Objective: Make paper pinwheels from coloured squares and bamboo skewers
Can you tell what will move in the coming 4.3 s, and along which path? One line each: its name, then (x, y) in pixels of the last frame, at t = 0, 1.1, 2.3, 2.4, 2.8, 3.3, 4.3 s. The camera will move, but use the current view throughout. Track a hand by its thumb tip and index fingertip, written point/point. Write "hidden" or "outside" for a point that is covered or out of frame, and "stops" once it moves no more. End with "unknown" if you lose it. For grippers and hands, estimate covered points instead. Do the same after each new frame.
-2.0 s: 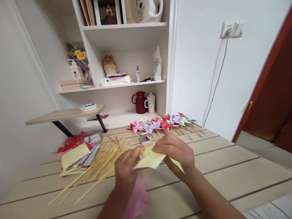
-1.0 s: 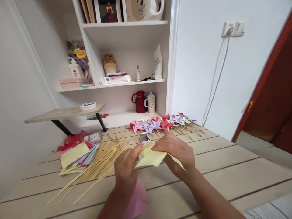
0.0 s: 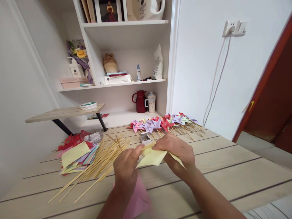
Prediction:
yellow paper pinwheel: (154, 156) (158, 157) (159, 160) (159, 160) (160, 159) (161, 160) (161, 152)
bamboo skewer: (146, 147) (144, 152) (145, 152) (145, 152) (146, 152) (147, 154) hidden
left hand: (134, 156)/(144, 146) (131, 161)/(140, 149) (135, 159)/(141, 149) (136, 158)/(141, 149) (137, 158)/(142, 150) (138, 159)/(144, 151) (142, 156)/(147, 150)
right hand: (160, 151)/(153, 151) (158, 150)/(161, 143) (163, 152)/(157, 150) (163, 152)/(157, 150) (160, 154)/(157, 150) (162, 153)/(160, 151) (162, 147)/(159, 148)

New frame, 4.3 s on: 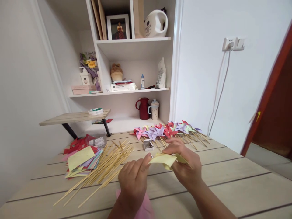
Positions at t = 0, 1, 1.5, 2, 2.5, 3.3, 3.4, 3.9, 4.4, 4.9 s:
yellow paper pinwheel: (165, 159) (156, 143) (146, 140) (147, 142) (143, 140) (149, 141) (149, 141) (149, 140) (150, 140) (144, 138)
bamboo skewer: hidden hidden (142, 165) (140, 174) (140, 170) (141, 172) (141, 172) (142, 173) (142, 175) (138, 175)
left hand: (146, 162)/(152, 156) (148, 156)/(151, 156) (147, 153)/(150, 158) (148, 154)/(150, 160) (146, 153)/(149, 160) (149, 154)/(152, 163) (148, 154)/(151, 163) (148, 154)/(151, 164) (149, 155)/(152, 165) (145, 152)/(147, 159)
right hand: (166, 154)/(164, 155) (184, 143)/(178, 131) (172, 135)/(164, 133) (163, 140)/(162, 135) (162, 142)/(161, 135) (163, 140)/(163, 134) (163, 140)/(162, 137) (163, 140)/(161, 138) (161, 141)/(159, 138) (174, 134)/(169, 133)

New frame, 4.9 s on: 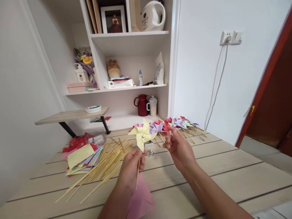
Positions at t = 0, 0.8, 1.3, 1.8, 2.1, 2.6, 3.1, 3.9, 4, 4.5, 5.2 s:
yellow paper pinwheel: (143, 134) (149, 136) (162, 144) (149, 136) (146, 135) (151, 136) (152, 134) (146, 151) (146, 150) (143, 146) (135, 148)
bamboo skewer: (138, 170) (149, 161) (155, 157) hidden hidden hidden (125, 141) (128, 151) hidden hidden hidden
silver thumbtack: (142, 136) (150, 139) (150, 139) (150, 138) (148, 137) hidden hidden hidden hidden hidden hidden
left hand: (144, 148)/(146, 154) (147, 152)/(150, 158) (155, 161)/(155, 167) (147, 153)/(149, 158) (145, 152)/(147, 158) (148, 154)/(150, 164) (126, 143)/(130, 146) (135, 145)/(140, 155) (138, 145)/(144, 159) (134, 143)/(148, 152) (136, 151)/(137, 149)
right hand: (173, 129)/(168, 128) (162, 135)/(160, 132) (170, 131)/(170, 125) (159, 139)/(159, 138) (154, 142)/(155, 140) (154, 142)/(157, 145) (154, 142)/(157, 146) (151, 143)/(152, 147) (152, 143)/(153, 147) (151, 145)/(151, 148) (146, 159)/(144, 155)

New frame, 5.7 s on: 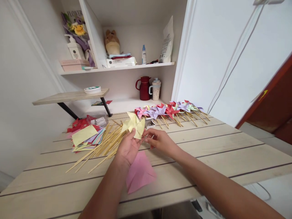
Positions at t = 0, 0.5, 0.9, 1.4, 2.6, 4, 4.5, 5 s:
yellow paper pinwheel: (134, 126) (135, 124) (135, 124) (134, 124) (133, 125) (130, 125) (138, 125) (154, 133)
left hand: (136, 129)/(139, 125) (140, 128)/(143, 125) (141, 128)/(143, 124) (140, 128)/(143, 124) (136, 128)/(143, 126) (134, 128)/(137, 127) (142, 129)/(143, 131) (157, 138)/(156, 141)
right hand: (146, 140)/(143, 139) (142, 139)/(141, 137) (143, 138)/(143, 136) (142, 139)/(140, 136) (141, 146)/(137, 147) (156, 142)/(156, 144) (152, 126)/(149, 122) (153, 125)/(153, 119)

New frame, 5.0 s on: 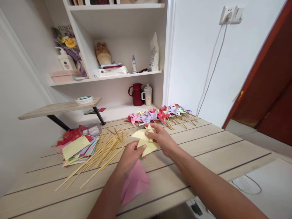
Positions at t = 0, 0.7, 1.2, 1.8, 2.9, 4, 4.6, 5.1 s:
yellow paper pinwheel: (146, 140) (146, 140) (145, 141) (144, 141) (137, 138) (140, 139) (143, 140) (144, 139)
left hand: (149, 145)/(149, 148) (147, 140)/(147, 146) (142, 137)/(146, 139) (141, 139)/(141, 145) (132, 136)/(133, 142) (137, 138)/(139, 143) (140, 139)/(142, 145) (142, 139)/(143, 143)
right hand: (144, 132)/(145, 126) (145, 133)/(145, 127) (144, 133)/(145, 128) (145, 130)/(143, 130) (147, 133)/(143, 129) (143, 137)/(144, 139) stops

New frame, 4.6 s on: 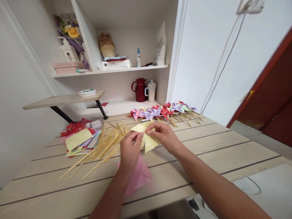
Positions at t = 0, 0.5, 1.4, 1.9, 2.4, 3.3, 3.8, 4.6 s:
yellow paper pinwheel: (146, 135) (147, 134) (146, 134) (146, 134) (148, 139) (149, 141) (151, 138) (156, 139)
left hand: (143, 133)/(145, 139) (145, 133)/(145, 138) (143, 134)/(145, 136) (143, 135)/(145, 138) (146, 139)/(146, 145) (146, 141)/(148, 146) (147, 140)/(149, 145) (150, 142)/(152, 142)
right hand: (146, 132)/(148, 134) (148, 131)/(148, 132) (148, 130)/(147, 131) (147, 131)/(146, 132) (148, 135)/(145, 137) (148, 136)/(144, 138) (151, 125)/(148, 119) (165, 116)/(157, 113)

